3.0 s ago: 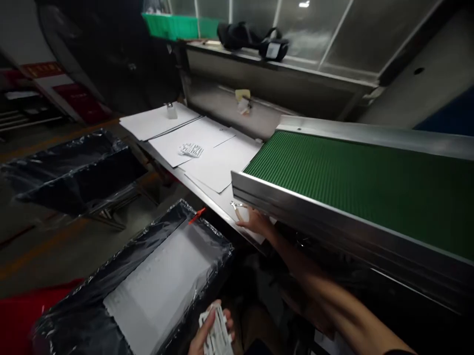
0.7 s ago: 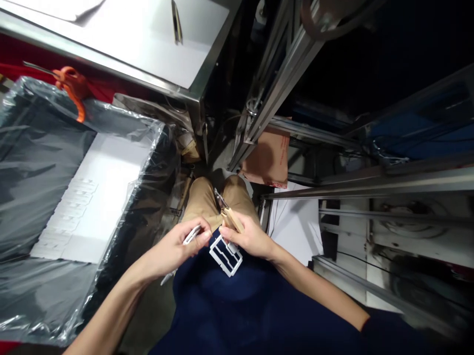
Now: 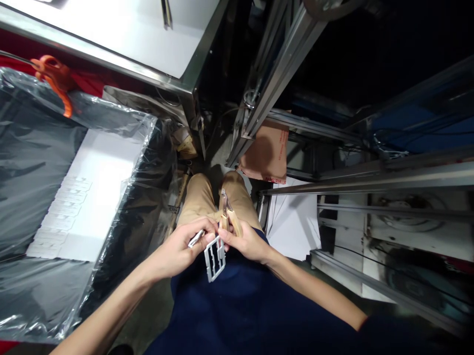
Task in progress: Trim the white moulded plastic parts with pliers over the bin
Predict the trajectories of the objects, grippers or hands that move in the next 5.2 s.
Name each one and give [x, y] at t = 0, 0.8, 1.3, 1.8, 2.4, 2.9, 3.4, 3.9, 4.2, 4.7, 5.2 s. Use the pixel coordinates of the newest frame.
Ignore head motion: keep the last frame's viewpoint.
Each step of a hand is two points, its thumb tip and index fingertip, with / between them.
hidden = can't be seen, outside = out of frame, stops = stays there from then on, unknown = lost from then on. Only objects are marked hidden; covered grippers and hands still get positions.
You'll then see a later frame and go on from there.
bunch of white moulded plastic frames: [195, 240] [172, 261] [175, 259] [180, 252] [214, 264] [200, 258] [184, 254] [189, 259] stops
single white moulded plastic frame: [215, 258] [197, 276] [199, 275] [200, 271] [230, 268] [233, 262] [205, 234] [207, 238] [207, 239] [208, 239] [204, 234]
beige-handled cutting pliers: [228, 214] [225, 244] [223, 243] [232, 231] [238, 218] [258, 218] [251, 223] [243, 223] [244, 224] [244, 223] [236, 199]
left hand: [217, 236]/[220, 244] [192, 252]/[190, 263] [195, 250]/[192, 260] [199, 247]/[200, 249] [234, 284]/[233, 258] [226, 273]/[239, 252] [197, 232]/[218, 225] [197, 236]/[213, 230] [198, 239]/[217, 230] [197, 239]/[217, 229] [195, 228]/[215, 222]
right hand: [221, 232]/[223, 234] [240, 253]/[228, 233] [243, 248]/[235, 235] [239, 244]/[250, 234] [227, 239]/[229, 234] [256, 233]/[248, 222] [249, 233]/[247, 219] [243, 233]/[244, 215] [244, 234]/[246, 215] [242, 230]/[248, 221] [232, 210]/[238, 213]

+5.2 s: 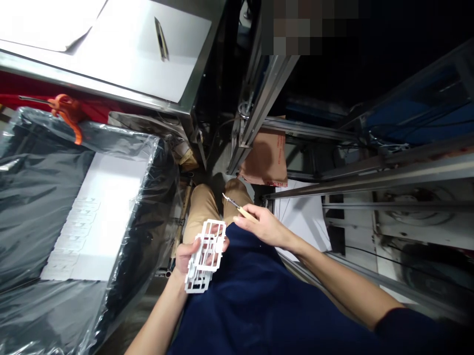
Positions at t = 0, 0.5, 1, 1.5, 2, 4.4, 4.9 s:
bunch of white moulded plastic frames: [199, 273] [198, 269] [199, 268] [200, 268] [194, 259] hidden hidden
single white moulded plastic frame: [211, 246] [212, 239] [214, 235] [215, 235] [218, 232] hidden hidden
beige-handled cutting pliers: [239, 208] [227, 197] [228, 196] [227, 197] [227, 193] hidden hidden
left hand: [202, 241]/[220, 233] [199, 231]/[218, 229] [200, 229]/[218, 225] [200, 229]/[219, 227] [202, 227]/[202, 232] unknown
right hand: [236, 220]/[241, 223] [220, 216]/[224, 210] [221, 208]/[224, 209] [220, 214]/[222, 209] [218, 213]/[222, 206] unknown

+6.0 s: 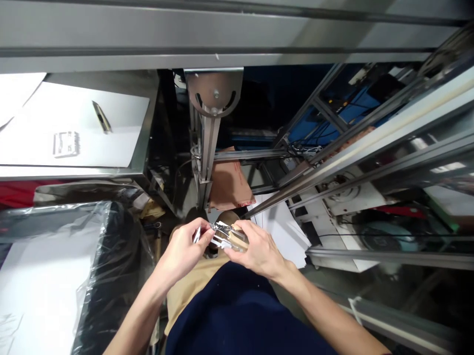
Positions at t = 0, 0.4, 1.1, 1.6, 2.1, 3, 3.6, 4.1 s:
bunch of white moulded plastic frames: [213, 238] [219, 280] [213, 316] [214, 317] [215, 316] [210, 311] [196, 311] [195, 312]
beige-handled cutting pliers: [231, 236] [237, 251] [241, 281] [241, 281] [241, 280] [245, 258] [232, 267] [233, 268]
left hand: [216, 232]/[211, 237] [217, 257]/[216, 266] [216, 288]/[212, 300] [217, 289]/[213, 300] [219, 289]/[214, 300] [214, 293]/[218, 284] [193, 285]/[208, 272] [192, 288]/[209, 274]
right hand: [230, 249]/[232, 230] [227, 276]/[230, 267] [254, 284]/[243, 277] [258, 279]/[248, 275] [257, 277]/[253, 274] [250, 265]/[252, 263] [241, 273]/[233, 263] [242, 273]/[235, 263]

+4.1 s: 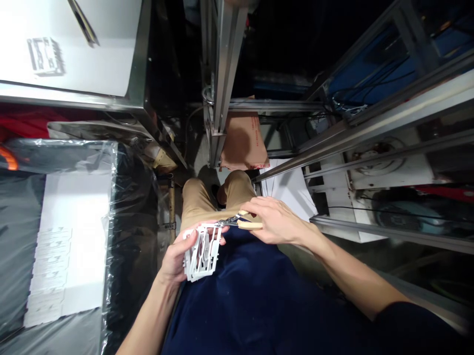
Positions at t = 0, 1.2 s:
bunch of white moulded plastic frames: [202, 251] [199, 216]
beige-handled cutting pliers: [241, 221] [239, 199]
left hand: [199, 232]/[216, 223] [183, 197]/[195, 182]
right hand: [251, 226]/[244, 217] [227, 219]/[229, 215]

